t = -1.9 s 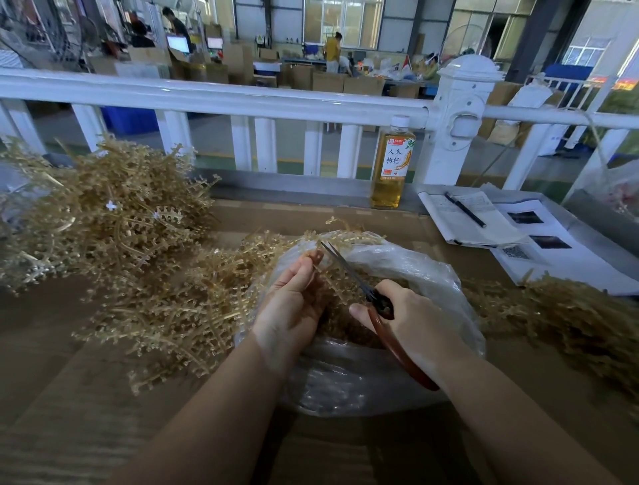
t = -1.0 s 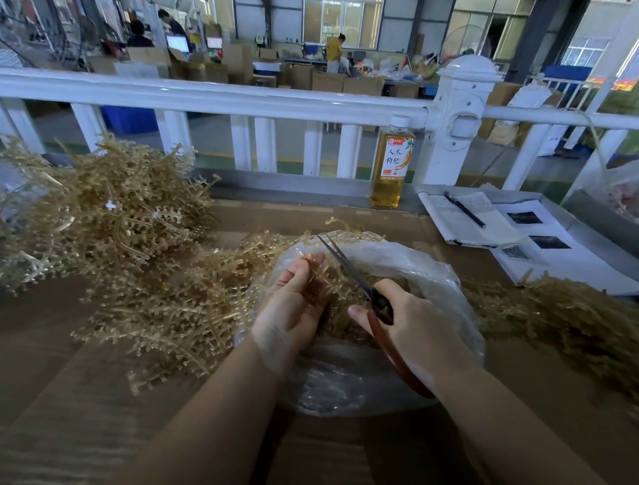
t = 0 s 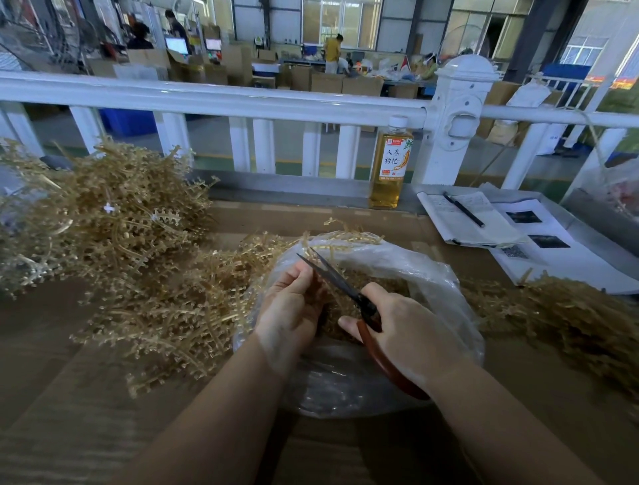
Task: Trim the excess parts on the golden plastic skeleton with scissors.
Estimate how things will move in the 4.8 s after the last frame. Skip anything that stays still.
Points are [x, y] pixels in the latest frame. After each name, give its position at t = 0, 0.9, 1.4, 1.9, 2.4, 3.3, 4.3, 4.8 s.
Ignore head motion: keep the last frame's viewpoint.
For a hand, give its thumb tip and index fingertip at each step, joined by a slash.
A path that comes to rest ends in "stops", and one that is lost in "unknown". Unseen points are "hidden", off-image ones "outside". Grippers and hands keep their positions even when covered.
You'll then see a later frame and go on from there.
red-handled scissors: [363, 303] [353, 302] [353, 300] [353, 300] [356, 300] [384, 291] [367, 293] [357, 297]
golden plastic skeleton sprig: [321, 272] [320, 275] [327, 273] [327, 273] [328, 271] [314, 255] [322, 266] [311, 270]
left hand: [314, 266]/[319, 264] [314, 264]/[322, 267] [320, 267]/[323, 273] [320, 268]/[321, 277] [319, 267]/[326, 272] [295, 245]/[302, 244] [341, 295]/[332, 278] [318, 275]/[304, 266]
right hand: [339, 313]/[361, 309] [328, 307]/[354, 307] [326, 306]/[354, 305] [328, 302]/[353, 302] [331, 304]/[353, 301] [359, 290]/[370, 291] [342, 299]/[355, 291] [331, 313]/[350, 305]

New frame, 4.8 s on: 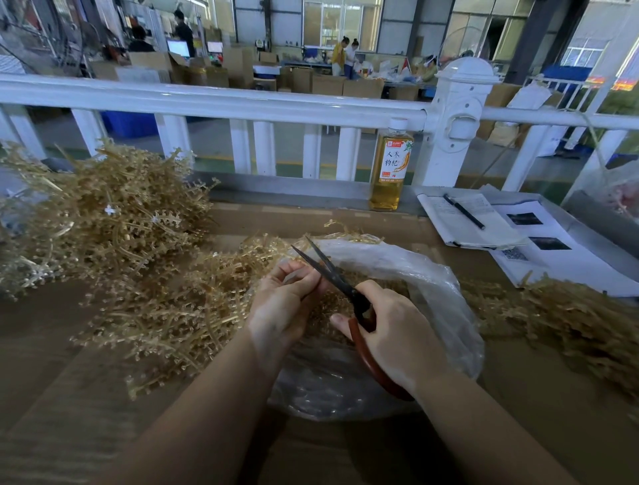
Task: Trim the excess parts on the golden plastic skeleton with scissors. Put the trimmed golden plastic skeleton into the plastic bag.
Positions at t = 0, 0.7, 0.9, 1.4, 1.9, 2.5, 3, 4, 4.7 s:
red-handled scissors: [357, 299] [357, 302] [360, 305] [386, 290] [397, 278] [375, 293] [367, 295] [377, 292] [383, 288]
golden plastic skeleton sprig: [312, 272] [312, 270] [314, 269] [307, 218] [343, 179] [349, 237] stops
golden plastic skeleton sprig: hidden hidden hidden hidden hidden hidden [263, 249] [263, 223] [251, 214]
left hand: [318, 277]/[304, 268] [320, 278]/[304, 270] [322, 280]/[305, 272] [313, 240]/[312, 235] [339, 203]/[332, 196] [344, 266]/[358, 260] [273, 252]/[260, 250] [270, 237]/[242, 225] [256, 222]/[247, 210]
right hand: [331, 315]/[351, 307] [332, 317]/[351, 309] [335, 314]/[355, 310] [356, 293]/[371, 297] [372, 283]/[387, 292] [353, 296]/[364, 288] [344, 303]/[361, 292] [351, 300]/[367, 295] [357, 293]/[370, 291]

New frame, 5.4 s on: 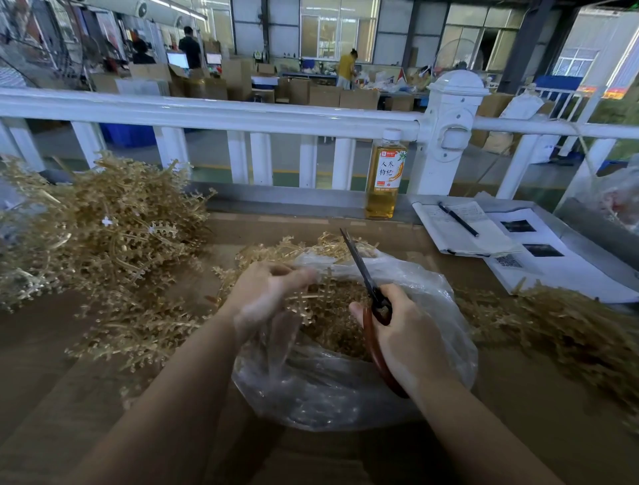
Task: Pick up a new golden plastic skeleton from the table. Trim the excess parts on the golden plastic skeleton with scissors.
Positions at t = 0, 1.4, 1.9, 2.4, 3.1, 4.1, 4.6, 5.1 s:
red-handled scissors: [376, 297] [387, 258] [389, 261] [379, 263] [382, 264] [367, 275] [361, 285] [360, 303]
golden plastic skeleton sprig: [305, 292] [339, 275] [346, 275] [336, 294] [335, 278] [317, 275] stops
left hand: [325, 276]/[313, 285] [313, 252]/[307, 226] [337, 260]/[341, 257] [334, 255]/[343, 271] [328, 299]/[332, 278] [337, 288]/[315, 287] [326, 274]/[309, 280] [321, 278]/[308, 278]
right hand: [350, 301]/[366, 299] [354, 265]/[369, 250] [353, 281]/[372, 250] [349, 281]/[361, 255] [356, 288]/[366, 257] [337, 286]/[347, 269] [334, 303]/[354, 291] [335, 323]/[352, 302]

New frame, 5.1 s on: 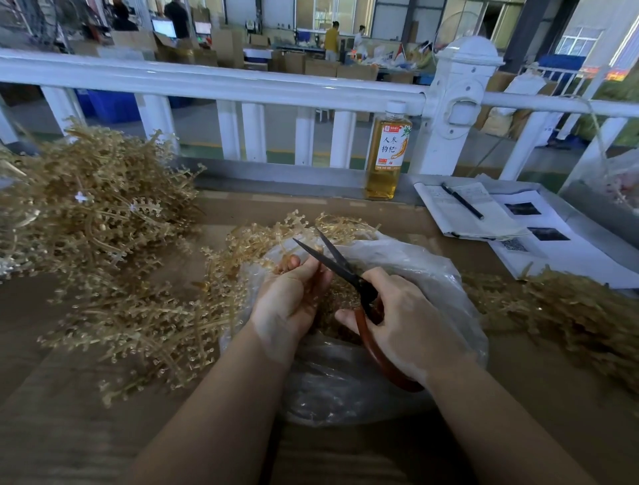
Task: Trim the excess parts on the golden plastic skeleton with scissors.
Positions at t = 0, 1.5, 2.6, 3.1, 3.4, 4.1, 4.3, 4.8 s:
left hand: [320, 261]/[306, 262] [324, 268]/[307, 268] [327, 265]/[312, 268] [331, 263]/[319, 267] [308, 250]/[309, 240] [320, 257]/[315, 256] [323, 259]/[318, 250] [309, 242]/[318, 253]
right hand: [336, 310]/[354, 287] [337, 309]/[356, 285] [335, 300]/[356, 284] [337, 298]/[357, 284] [340, 297]/[358, 284] [337, 301]/[354, 285] [334, 295]/[351, 281] [335, 303]/[351, 284]

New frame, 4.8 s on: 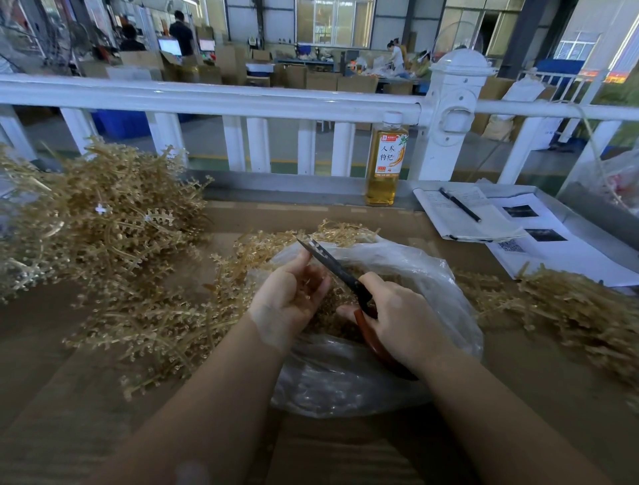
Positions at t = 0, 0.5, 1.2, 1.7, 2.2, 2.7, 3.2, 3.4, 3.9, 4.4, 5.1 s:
golden plastic skeleton sprig: [316, 266] [320, 271] [324, 273] [327, 274] [329, 275] [330, 275] [328, 271] [329, 269] [324, 275] [330, 268] [318, 245]
left hand: [312, 246]/[321, 256] [317, 256]/[327, 266] [322, 259]/[337, 268] [324, 261]/[337, 270] [326, 263]/[340, 269] [328, 262]/[339, 271] [328, 260]/[337, 269] [321, 262]/[330, 262] [325, 281]/[335, 261] [325, 267]/[330, 254] [317, 255]/[316, 254]

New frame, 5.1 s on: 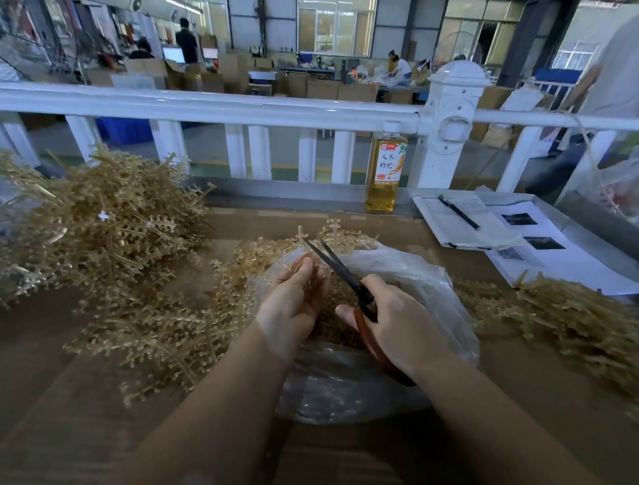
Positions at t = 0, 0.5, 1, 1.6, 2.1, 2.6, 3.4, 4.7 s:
red-handled scissors: [361, 293] [361, 296] [359, 296] [360, 299] [361, 301] [360, 301] [362, 307] [365, 305]
golden plastic skeleton sprig: [318, 252] [309, 248] [308, 251] [310, 254] [311, 258] [311, 262] [316, 278] [316, 269]
left hand: [317, 263]/[315, 261] [317, 266]/[312, 254] [319, 272]/[315, 259] [321, 273]/[317, 260] [324, 277]/[320, 264] [324, 277]/[321, 263] [319, 281]/[321, 260] [313, 266]/[313, 266]

